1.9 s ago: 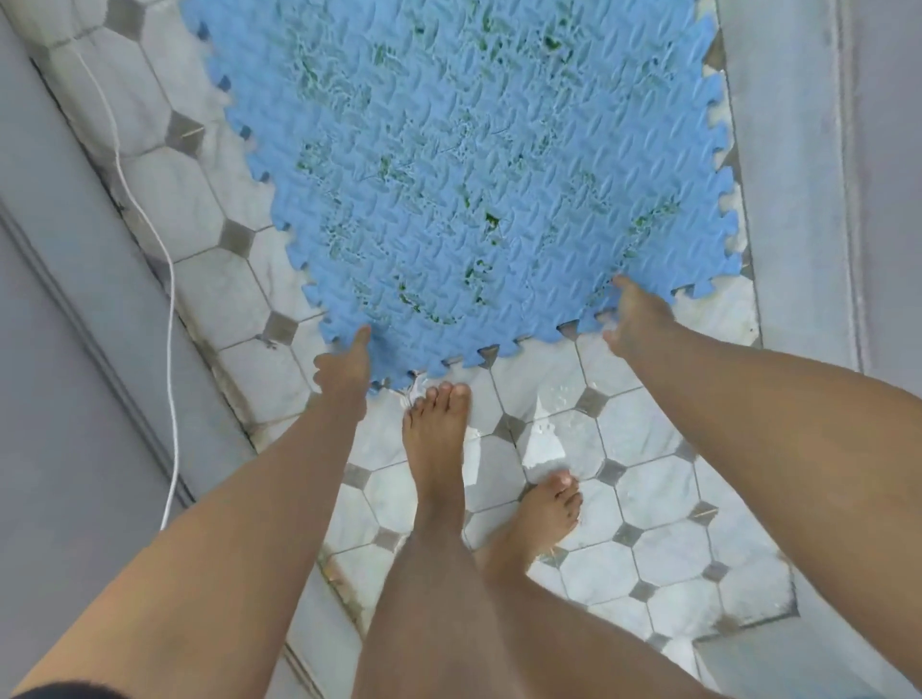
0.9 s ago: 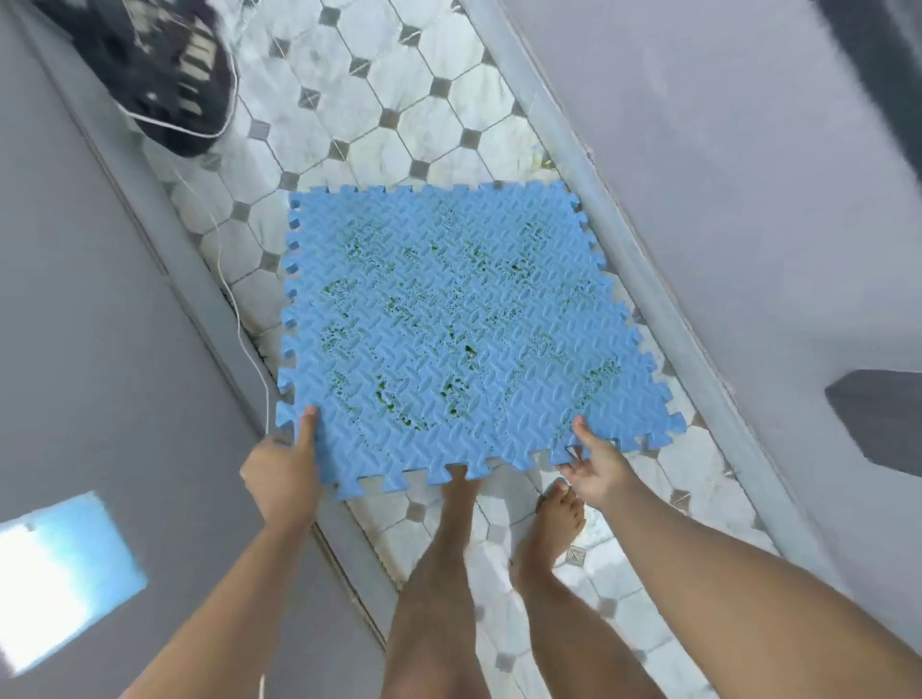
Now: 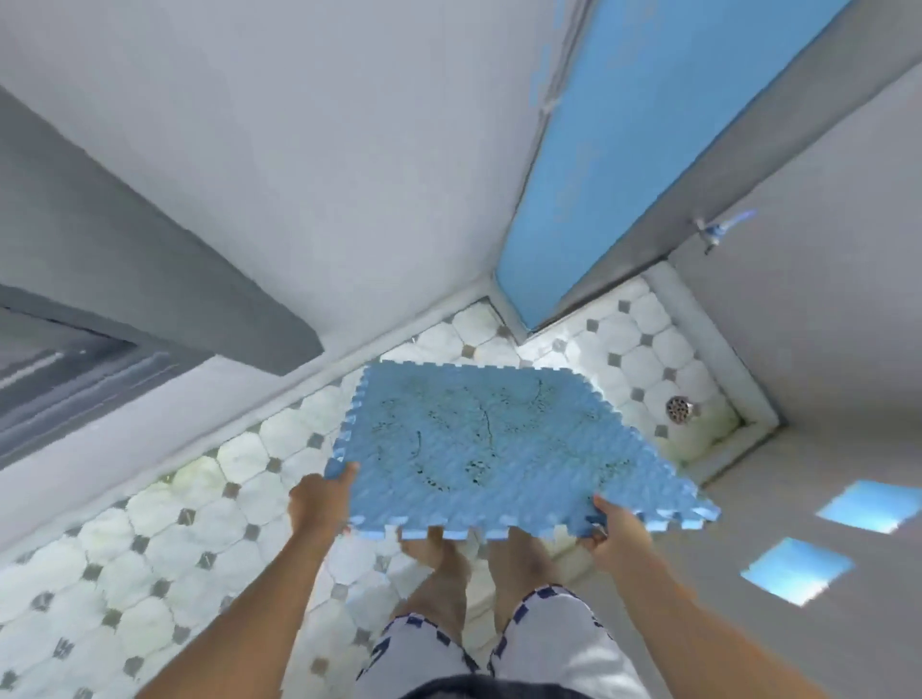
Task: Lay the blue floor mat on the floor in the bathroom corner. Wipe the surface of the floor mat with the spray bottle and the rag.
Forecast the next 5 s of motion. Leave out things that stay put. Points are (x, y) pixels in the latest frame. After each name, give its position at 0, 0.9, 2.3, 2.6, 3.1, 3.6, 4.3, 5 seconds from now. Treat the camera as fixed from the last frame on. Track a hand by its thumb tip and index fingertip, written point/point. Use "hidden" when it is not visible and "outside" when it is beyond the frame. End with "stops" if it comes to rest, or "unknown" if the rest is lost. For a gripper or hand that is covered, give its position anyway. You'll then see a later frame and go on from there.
blue foam floor mat: (490, 435) (624, 452) (646, 386) (636, 390) (627, 399) stops
pink spray bottle: hidden hidden hidden hidden outside outside outside (675, 336)
yellow and black rag: hidden outside outside outside outside outside outside (744, 424)
left hand: (356, 465)/(336, 507) (579, 360)/(564, 360) (634, 342)/(619, 344) (636, 349)/(612, 348) (865, 295)/(856, 278) outside outside (803, 322)/(807, 325)
right hand: (589, 501)/(594, 506) (764, 490)/(758, 519) (722, 448)/(711, 450) (700, 468)/(693, 469) (921, 387)/(921, 388) outside outside (848, 401)/(859, 402)

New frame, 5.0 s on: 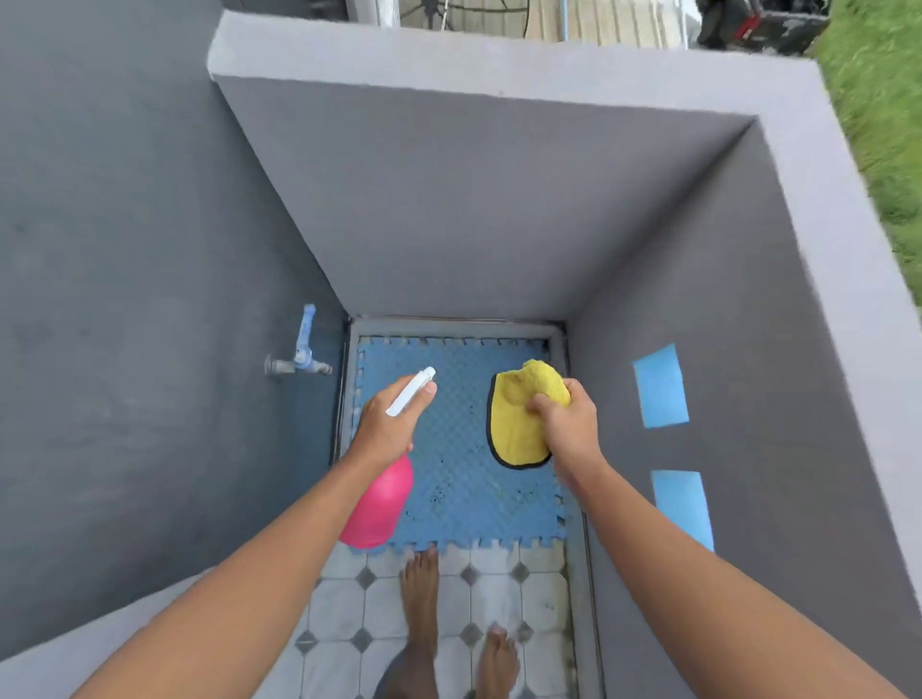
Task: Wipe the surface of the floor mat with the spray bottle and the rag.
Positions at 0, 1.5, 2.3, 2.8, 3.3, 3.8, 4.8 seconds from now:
pink spray bottle: (380, 483) (333, 560) (331, 593) (337, 601) (337, 600) (335, 599) (364, 554)
yellow and black rag: (523, 415) (443, 437) (400, 427) (387, 433) (381, 503) (375, 493) (453, 450)
left hand: (432, 385)/(437, 382) (383, 510)/(364, 515) (380, 541)/(360, 549) (372, 540)/(349, 556) (367, 541)/(356, 533) (363, 541)/(357, 535) (410, 518)/(403, 510)
right hand: (533, 403)/(540, 393) (436, 443)/(441, 437) (398, 435)/(394, 422) (382, 444)/(379, 429) (384, 539)/(376, 533) (381, 522)/(371, 517) (443, 460)/(442, 452)

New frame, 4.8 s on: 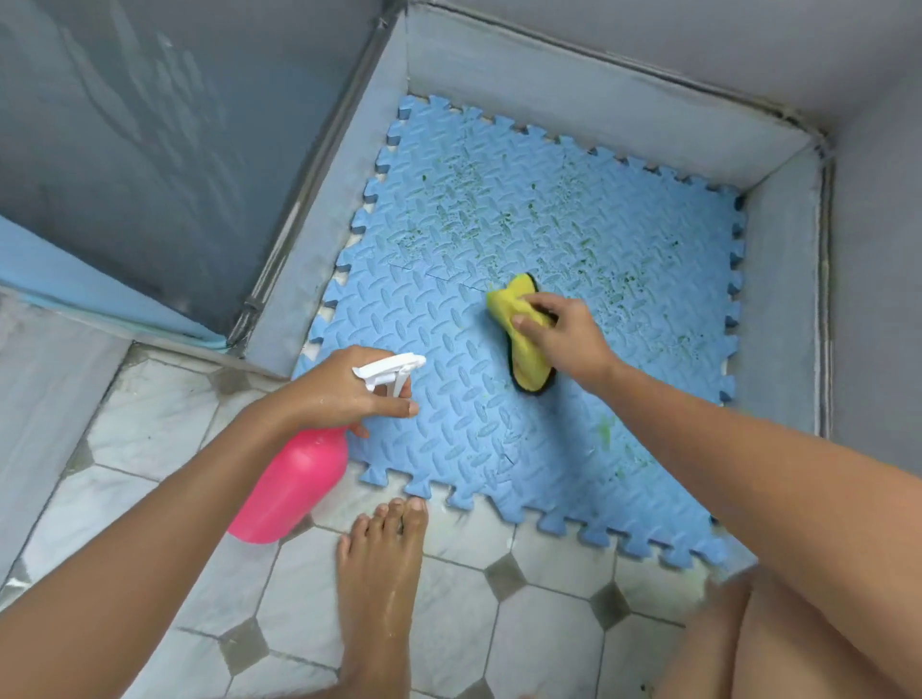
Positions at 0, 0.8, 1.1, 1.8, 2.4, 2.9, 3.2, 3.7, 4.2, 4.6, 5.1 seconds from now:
pink spray bottle: (300, 464) (313, 475) (296, 484) (307, 455) (421, 401) (430, 394) (433, 396) (438, 401) (431, 399) (428, 393) (411, 389)
yellow and black rag: (524, 331) (546, 309) (493, 373) (470, 473) (722, 338) (700, 345) (575, 439) (665, 471) (662, 455) (698, 367) (624, 338)
left hand: (416, 411)/(405, 393) (437, 428)/(422, 420) (417, 414)/(407, 401) (408, 386)/(420, 377) (563, 421)/(526, 410) (564, 409)/(529, 389) (561, 375)/(527, 361) (570, 380)/(525, 362) (561, 371)/(518, 356) (550, 348)/(519, 345) (513, 311)/(487, 309)
right hand: (514, 323)/(513, 310) (539, 290)/(539, 278) (468, 417)/(464, 397) (493, 523)/(470, 507) (733, 312)/(739, 313) (675, 370)/(684, 356) (572, 498)/(560, 483) (654, 514)/(663, 508) (649, 488)/(656, 486) (663, 350)/(687, 354) (614, 354)/(613, 337)

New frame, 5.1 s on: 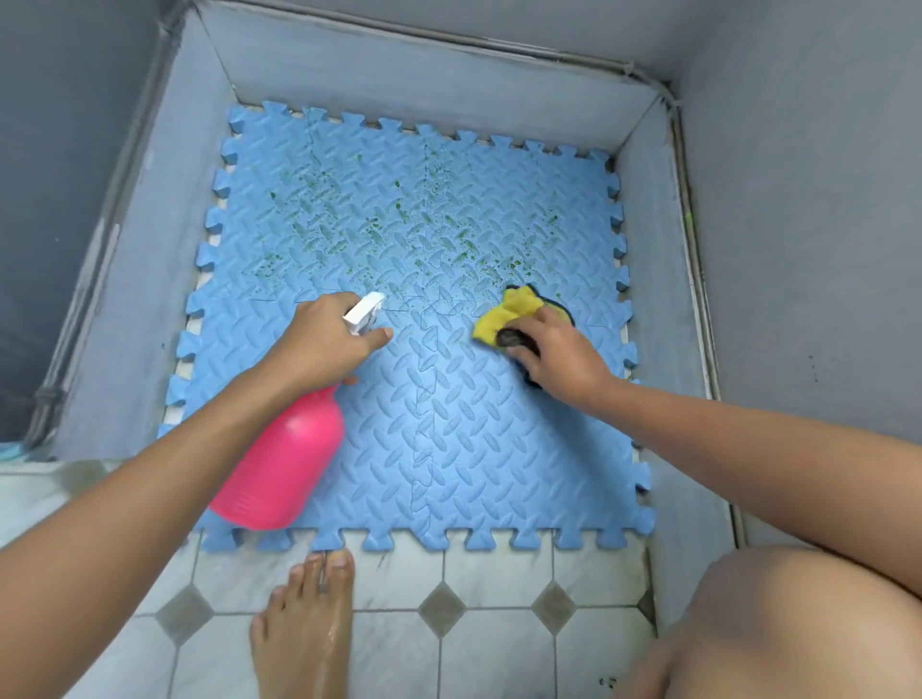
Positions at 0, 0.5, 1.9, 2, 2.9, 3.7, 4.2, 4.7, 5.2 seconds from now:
pink spray bottle: (288, 440) (217, 472) (195, 399) (196, 394) (186, 419) (171, 425) (188, 374) (174, 376) (178, 381)
yellow and black rag: (519, 329) (400, 362) (358, 328) (354, 329) (341, 334) (316, 202) (329, 258) (293, 129) (317, 150)
left hand: (388, 329)/(361, 331) (275, 321)/(243, 352) (249, 264)/(205, 287) (272, 267)/(224, 285) (251, 272)/(215, 305) (214, 276)/(193, 303) (221, 218)/(200, 250) (211, 220)/(179, 262) (208, 223)/(179, 264)
right hand: (511, 348)/(509, 329) (383, 407)/(366, 393) (303, 351)/(304, 334) (302, 354)/(302, 335) (332, 382)/(317, 376) (278, 212)/(280, 202) (317, 293)/(314, 271) (262, 122)/(264, 108) (289, 145)/(281, 134)

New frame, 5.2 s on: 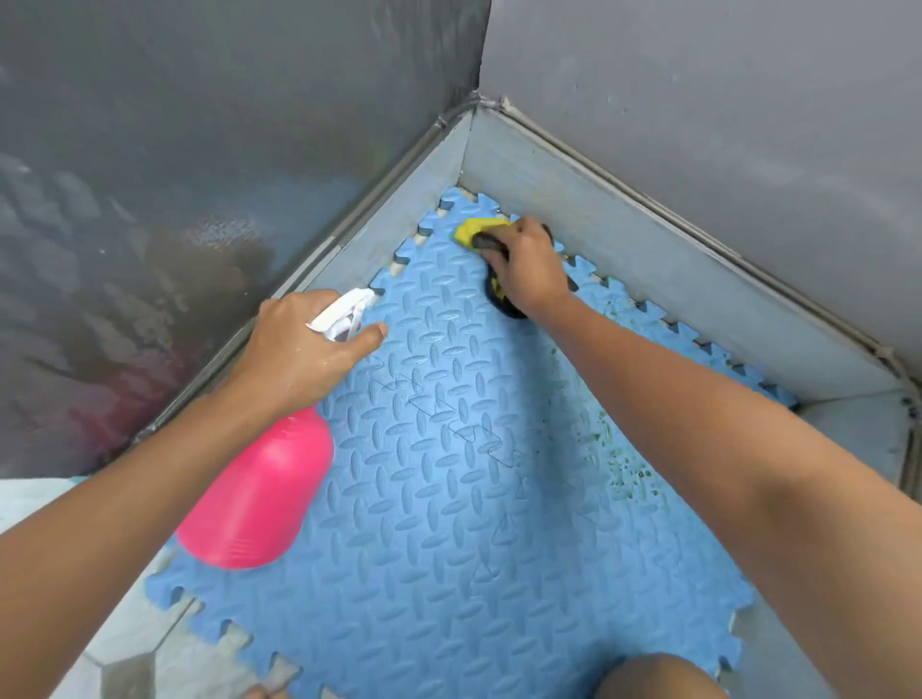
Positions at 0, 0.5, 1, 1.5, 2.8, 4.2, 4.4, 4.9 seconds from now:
pink spray bottle: (267, 468) (265, 465) (267, 465) (360, 440) (359, 459) (360, 449) (353, 443) (343, 434)
yellow and black rag: (506, 262) (436, 310) (441, 458) (509, 517) (507, 551) (505, 548) (504, 547) (547, 446)
left hand: (382, 322)/(333, 339) (380, 324)/(334, 340) (423, 366)/(386, 365) (528, 411)/(465, 394) (537, 427)/(455, 395) (527, 381)/(444, 366) (519, 376)/(455, 362) (492, 317)/(428, 321)
right hand: (484, 248)/(481, 232) (413, 321)/(400, 306) (409, 467)/(399, 441) (478, 508)/(482, 477) (474, 528)/(482, 500) (471, 521)/(481, 499) (472, 521)/(482, 497) (518, 421)/(522, 410)

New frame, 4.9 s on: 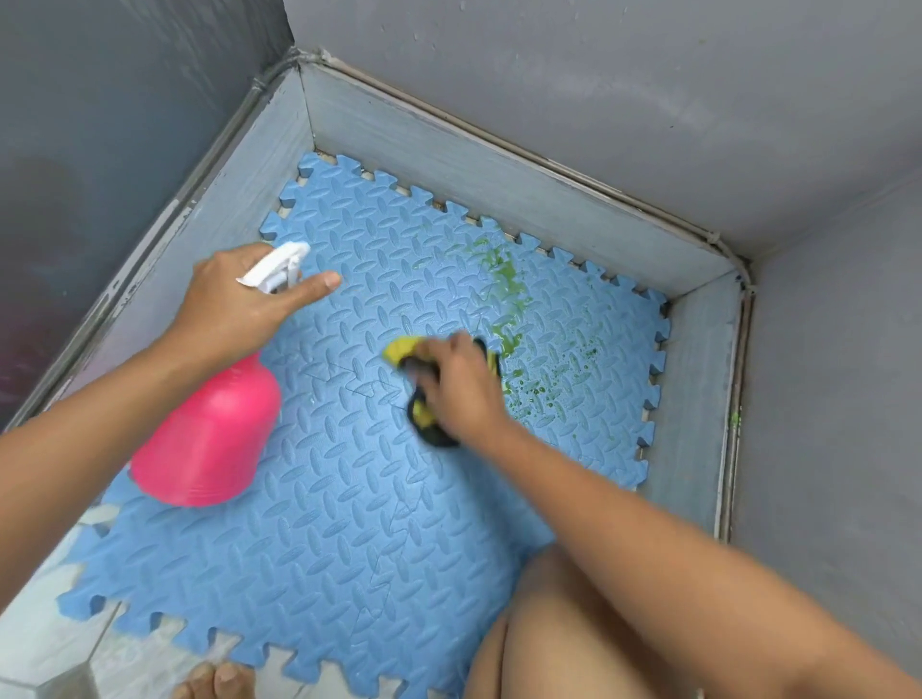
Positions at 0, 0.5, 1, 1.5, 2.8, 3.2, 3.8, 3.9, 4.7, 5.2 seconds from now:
pink spray bottle: (213, 412) (208, 406) (205, 420) (317, 406) (336, 386) (342, 398) (327, 384) (321, 379) (317, 386) (314, 391)
yellow and black rag: (439, 385) (388, 376) (384, 353) (480, 462) (547, 393) (516, 397) (510, 417) (487, 404) (630, 311) (507, 398)
left hand: (337, 271)/(287, 289) (318, 267)/(287, 273) (320, 289)/(289, 290) (460, 367)/(414, 354) (486, 325)/(450, 325) (487, 334)/(444, 331) (472, 287)/(408, 304) (453, 270)/(392, 297) (451, 295)/(415, 303) (446, 297)/(411, 306)
right hand: (407, 367)/(412, 357) (357, 386)/(351, 366) (351, 350)/(346, 330) (456, 445)/(465, 423) (540, 380)/(539, 359) (503, 389)/(502, 367) (489, 407)/(488, 384) (462, 408)/(455, 388) (632, 297)/(633, 287) (499, 387)/(495, 368)

